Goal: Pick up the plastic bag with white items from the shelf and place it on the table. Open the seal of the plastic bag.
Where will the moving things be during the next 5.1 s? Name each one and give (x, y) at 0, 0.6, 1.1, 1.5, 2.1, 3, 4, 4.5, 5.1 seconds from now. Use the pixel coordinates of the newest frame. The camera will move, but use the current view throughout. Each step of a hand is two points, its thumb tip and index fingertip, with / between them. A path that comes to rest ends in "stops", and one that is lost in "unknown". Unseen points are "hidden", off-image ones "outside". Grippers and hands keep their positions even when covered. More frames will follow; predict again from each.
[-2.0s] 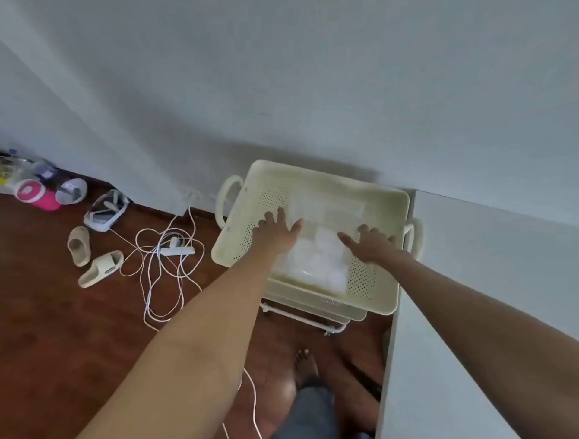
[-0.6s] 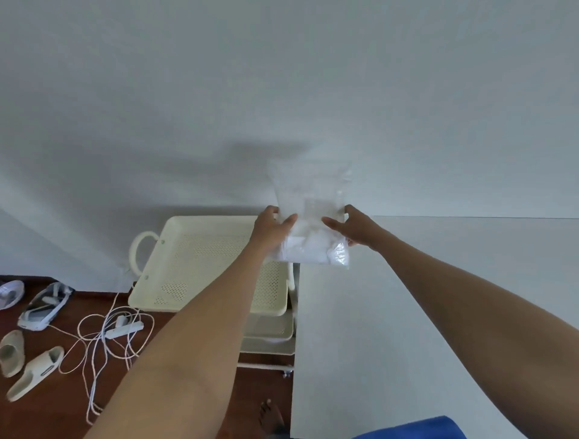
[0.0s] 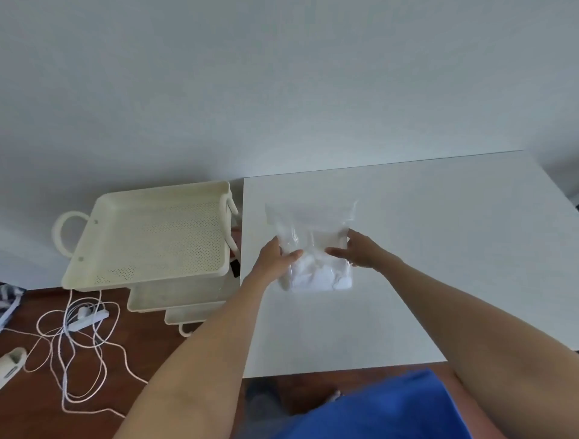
clear plastic bag with white items: (313, 249) (316, 262) (322, 266) (318, 269) (315, 264) (307, 257) (312, 257) (318, 254) (325, 254)
left hand: (301, 251)/(290, 253) (267, 213)/(284, 247) (285, 215)/(290, 237) (291, 232)/(288, 238) (289, 222)/(278, 226) (285, 212)/(277, 215) (308, 207)/(301, 213) (317, 201)/(302, 209) (322, 194)/(324, 191)
right hand: (325, 250)/(336, 237) (342, 207)/(330, 225) (314, 219)/(311, 238) (295, 230)/(299, 236) (297, 225)/(314, 222) (316, 224)/(321, 226) (323, 213)/(333, 218) (327, 204)/(337, 202) (327, 202)/(329, 196)

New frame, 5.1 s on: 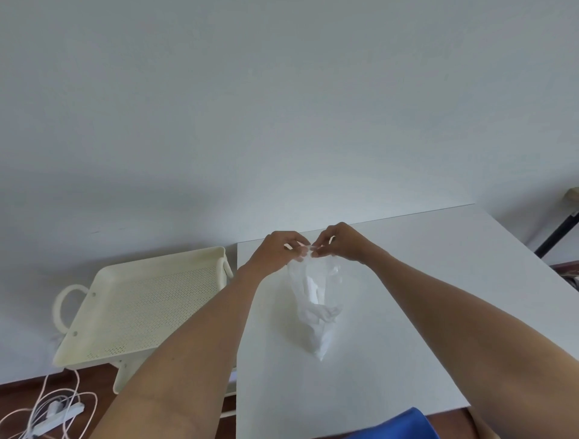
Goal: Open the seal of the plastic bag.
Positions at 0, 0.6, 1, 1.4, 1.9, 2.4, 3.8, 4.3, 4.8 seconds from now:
clear plastic bag with white items: (315, 302) (317, 305) (324, 297) (323, 297) (319, 288) (318, 287) (315, 289) (313, 278) (315, 271)
left hand: (307, 250)/(308, 246) (306, 253)/(303, 257) (303, 254)/(293, 256) (304, 260)/(295, 262) (290, 252)/(281, 254) (287, 250)/(278, 253) (282, 264)/(273, 261) (270, 253)/(267, 249) (268, 243)/(267, 235)
right hand: (312, 256)/(313, 251) (315, 262)/(322, 259) (316, 249)/(332, 247) (325, 261)/(333, 262) (332, 261)/(353, 261) (344, 269)/(350, 263) (349, 267)/(351, 266) (353, 250)/(360, 247) (356, 235)/(356, 234)

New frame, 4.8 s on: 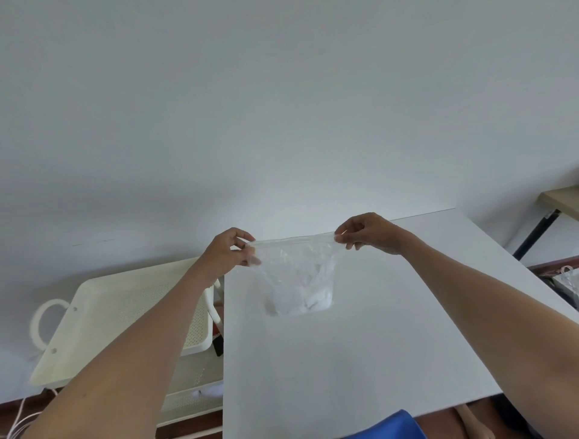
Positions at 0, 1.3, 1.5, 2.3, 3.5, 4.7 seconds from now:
clear plastic bag with white items: (299, 276) (295, 296) (294, 295) (291, 292) stops
left hand: (252, 250)/(251, 243) (248, 259)/(238, 253) (248, 261)/(235, 255) (251, 257)/(251, 258) (264, 260)/(259, 262) (274, 254)/(267, 256)
right hand: (338, 240)/(338, 239) (329, 251)/(328, 252) (328, 247)/(327, 250) (317, 249)/(316, 251) (305, 252)/(306, 251) (294, 255)/(296, 255)

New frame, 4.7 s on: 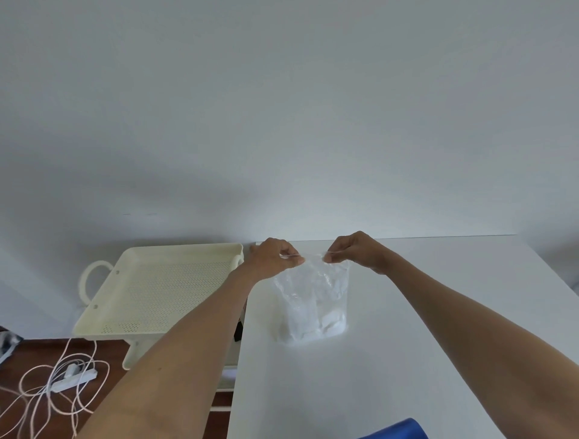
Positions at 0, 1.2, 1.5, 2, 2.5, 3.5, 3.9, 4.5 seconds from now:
left hand: (305, 255)/(298, 256) (299, 255)/(296, 255) (297, 252)/(291, 253) (288, 257)/(283, 257) (285, 259)/(281, 259) (278, 259)/(277, 260) (279, 261)/(277, 262) (275, 259)/(272, 260)
right hand: (326, 260)/(328, 260) (317, 261)/(320, 262) (319, 259)/(321, 261) (310, 258)/(315, 259) (306, 257)/(311, 259) (291, 261)/(296, 263) (287, 261)/(291, 262) (294, 261)/(298, 260)

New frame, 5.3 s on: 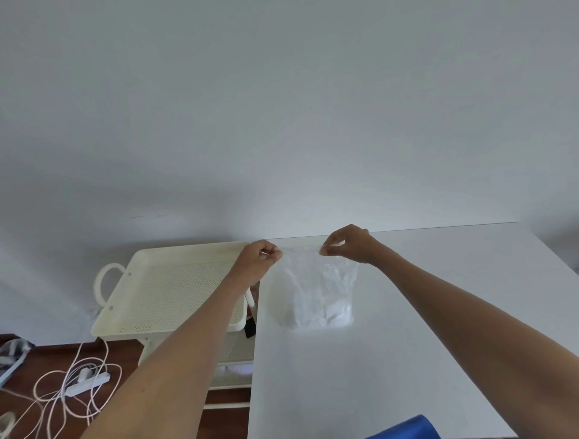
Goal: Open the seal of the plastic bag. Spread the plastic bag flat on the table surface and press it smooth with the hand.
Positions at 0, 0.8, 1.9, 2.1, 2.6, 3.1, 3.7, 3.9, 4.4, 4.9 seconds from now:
clear plastic bag with white items: (319, 289) (315, 288) (320, 284) (318, 288) (331, 334) (337, 350) (332, 346) stops
left hand: (281, 252)/(278, 252) (283, 254)/(280, 253) (304, 274)/(292, 270) (308, 284)/(303, 284) (312, 298)/(307, 314) (315, 311)/(295, 298) (324, 321)/(315, 302) (323, 322)/(315, 303) (324, 324)/(315, 305) (319, 320)/(311, 303)
right hand: (319, 252)/(323, 251) (331, 249)/(334, 248) (341, 278)/(337, 264) (333, 290)/(331, 280) (337, 306)/(342, 313) (354, 310)/(365, 300) (331, 324)/(334, 305) (331, 325)/(335, 306) (333, 327)/(337, 307) (327, 321)/(326, 303)

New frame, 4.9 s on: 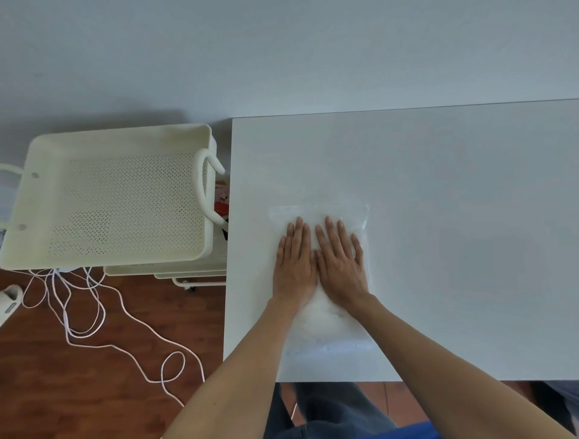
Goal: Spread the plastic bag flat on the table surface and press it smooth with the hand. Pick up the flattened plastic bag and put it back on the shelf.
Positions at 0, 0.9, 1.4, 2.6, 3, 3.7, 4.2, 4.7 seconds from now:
left hand: (311, 249)/(302, 224) (307, 241)/(302, 216) (287, 239)/(283, 219) (310, 242)/(305, 217) (309, 242)/(301, 218) (308, 245)/(280, 216) (283, 256)/(266, 235) (306, 325)/(277, 304)
right hand: (321, 251)/(322, 225) (322, 241)/(322, 216) (345, 238)/(363, 212) (318, 242)/(318, 217) (320, 241)/(321, 217) (329, 242)/(348, 211) (346, 261)/(364, 228) (355, 311)/(368, 293)

